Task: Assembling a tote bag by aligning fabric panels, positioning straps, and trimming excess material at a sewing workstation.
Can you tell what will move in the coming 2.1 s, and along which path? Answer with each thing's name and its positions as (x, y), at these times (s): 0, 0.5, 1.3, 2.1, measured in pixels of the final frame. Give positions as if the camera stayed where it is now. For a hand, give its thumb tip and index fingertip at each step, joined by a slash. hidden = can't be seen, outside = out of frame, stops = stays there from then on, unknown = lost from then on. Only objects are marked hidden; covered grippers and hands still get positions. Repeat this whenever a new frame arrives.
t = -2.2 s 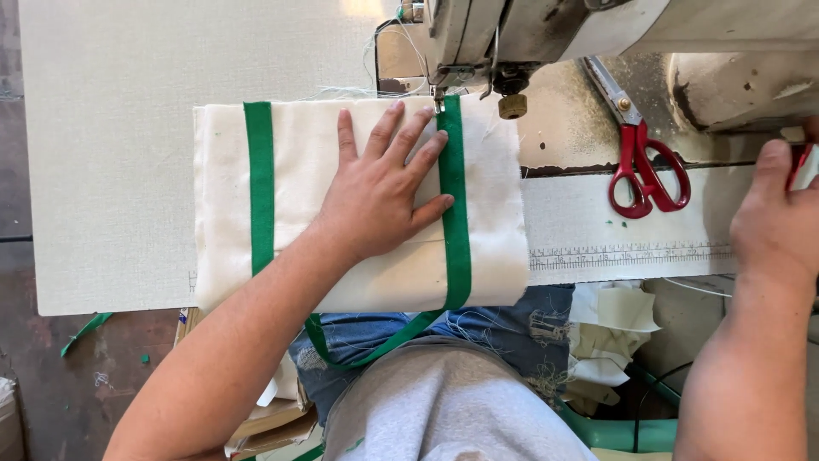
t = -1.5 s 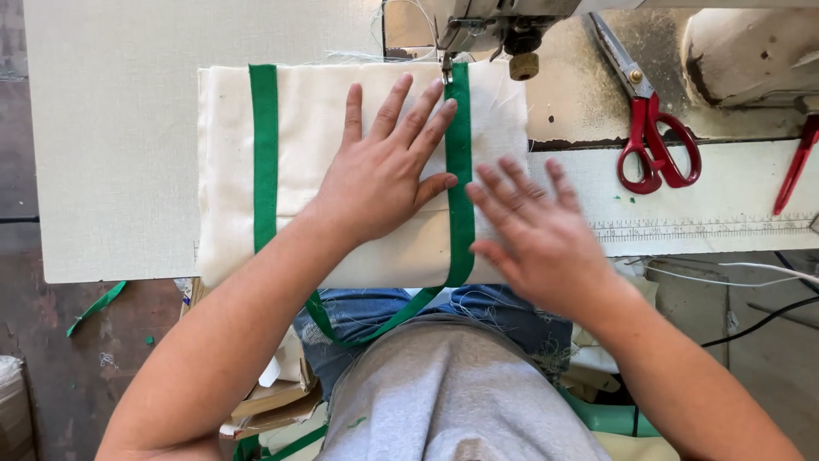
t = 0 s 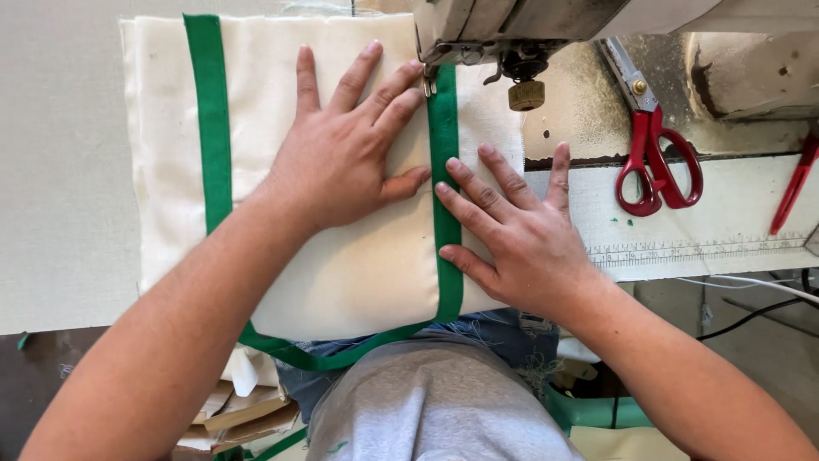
cream fabric tote panel with green strap: (330, 177) (334, 134) (324, 107) (325, 113)
left hand: (436, 171)/(427, 83) (434, 132)/(424, 46) (424, 83)/(419, 3) (459, 131)/(431, 23)
right hand: (441, 252)/(437, 187) (442, 224)/(436, 153) (439, 182)/(435, 111) (739, 128)/(734, 119)

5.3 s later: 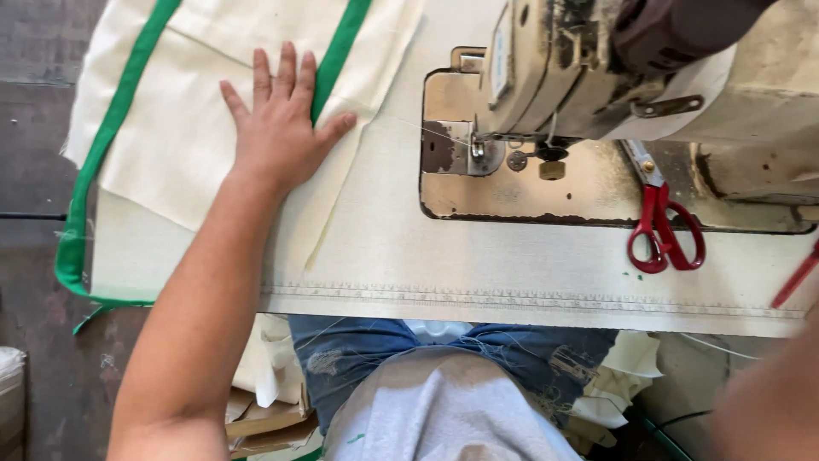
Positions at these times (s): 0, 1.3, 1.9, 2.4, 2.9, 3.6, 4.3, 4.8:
cream fabric tote panel with green strap: (237, 83) (267, 147) (279, 196) (269, 201) (270, 206) (265, 205) (317, 199) (298, 269)
red-handled scissors: (655, 200) (655, 200) (655, 200) (652, 203) (592, 377) (484, 330) (541, 299) (653, 214)
left hand: (350, 110)/(307, 50) (382, 189)/(363, 114) (410, 147)/(389, 82) (447, 276)/(420, 190) (448, 286)/(414, 194) (452, 289)/(413, 191) (416, 318)/(434, 270) (269, 396)/(292, 335)
right hand: (617, 276)/(608, 257) (655, 101)/(684, 93) (469, 242)/(496, 176) (649, 239)/(684, 214) (583, 398)/(594, 430) (481, 360)/(490, 372) (540, 324)/(555, 346) (612, 238)/(646, 263)

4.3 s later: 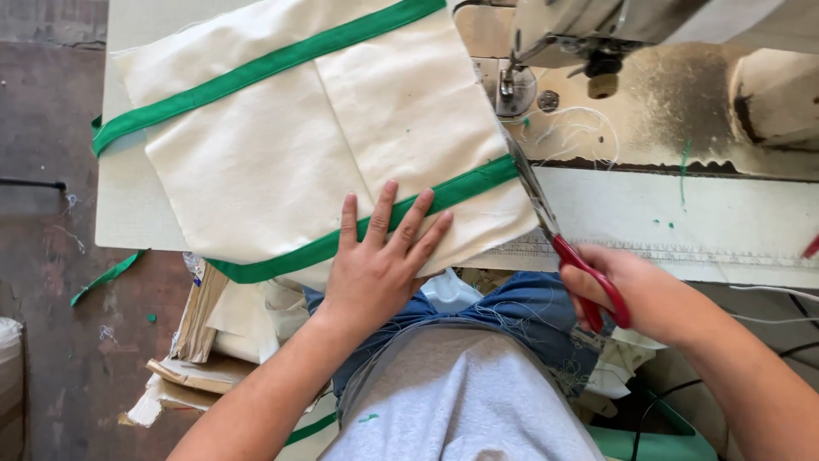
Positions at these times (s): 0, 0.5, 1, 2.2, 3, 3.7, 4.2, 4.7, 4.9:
cream fabric tote panel with green strap: (330, 138) (313, 205) hidden (258, 133) (262, 159) (265, 157) (257, 147) (33, 19) (305, 132)
red-handled scissors: (563, 247) (681, 156) (676, 115) (678, 113) (666, 218) (545, 277) (675, 90) stops
left hand: (431, 270)/(453, 214) (283, 336)/(308, 271) unknown
right hand: (563, 271)/(576, 296) (641, 181)/(673, 209) (667, 159)/(692, 139) (632, 160)/(637, 143) (654, 235)/(649, 259) (560, 304)/(547, 300) (639, 123)/(665, 120) (545, 127)/(567, 83) (555, 183)/(563, 123)

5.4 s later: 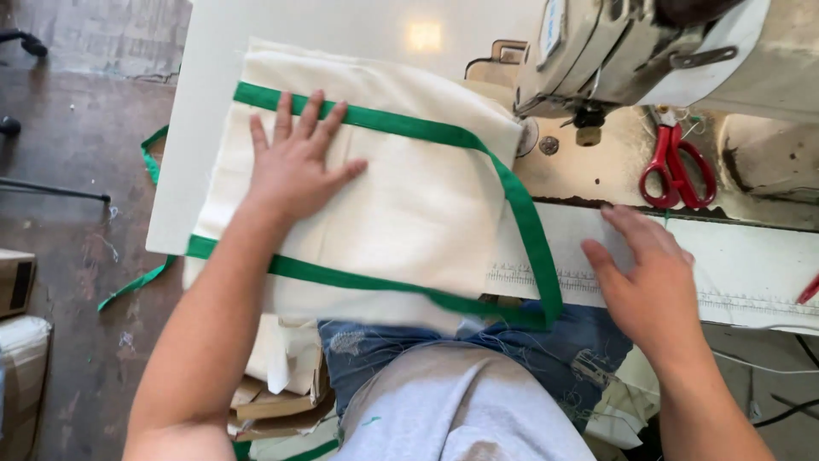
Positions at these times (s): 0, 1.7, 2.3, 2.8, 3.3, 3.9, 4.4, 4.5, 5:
cream fabric tote panel with green strap: (352, 190) (364, 196) (372, 201) (373, 197) (365, 195) (363, 196) (364, 212) (364, 221) (365, 223)
left hand: (364, 162)/(342, 104) (486, 207)/(495, 161) (498, 218)/(499, 144) (498, 218)/(499, 142) (494, 218)/(498, 139) (497, 204)/(499, 125) (494, 276)/(496, 206) (489, 296)/(494, 233) (496, 280)/(495, 219)
right hand: (583, 248)/(601, 209) (472, 255)/(488, 202) (595, 127)/(543, 122) (580, 168)/(591, 161) (506, 174)/(520, 123) (517, 161)/(543, 127) (483, 343)/(479, 296) (474, 336)/(470, 303) (474, 344)/(470, 348)

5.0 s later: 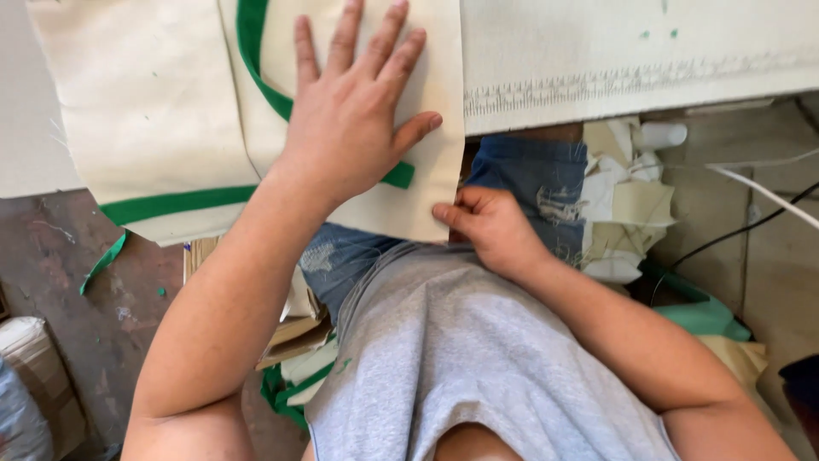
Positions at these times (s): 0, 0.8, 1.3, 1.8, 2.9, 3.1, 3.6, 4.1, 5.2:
cream fabric tote panel with green strap: (256, 90) (250, 62) outside (245, 3) outside outside outside outside outside
left hand: (440, 119)/(420, 34) (445, 54)/outside outside (435, 1)/outside (137, 75)/(54, 33) (197, 65)/(95, 10) (260, 71)/outside outside (432, 45)/outside
right hand: (439, 212)/(437, 218) (444, 219)/(433, 219) (445, 176)/(444, 166) (470, 137)/(451, 126) (451, 150)/(446, 149) (454, 149)/(447, 148) (447, 130)/(441, 130) (456, 73)/(438, 52) (482, 44)/(442, 38)

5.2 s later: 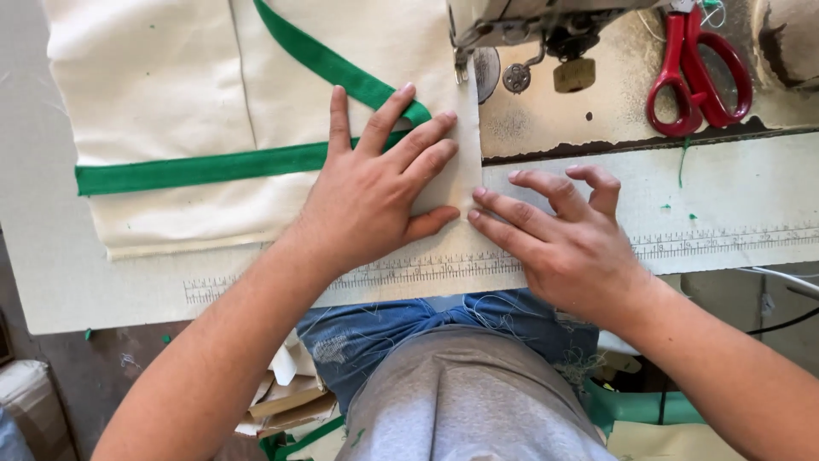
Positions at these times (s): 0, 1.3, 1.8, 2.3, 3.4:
cream fabric tote panel with green strap: (266, 74) outside outside outside (93, 238)
red-handled scissors: (685, 41) (685, 41) (685, 41) (685, 41) (394, 312)
left hand: (460, 212)/(451, 141) (454, 33)/outside (444, 9)/outside outside (301, 163)/(244, 103)

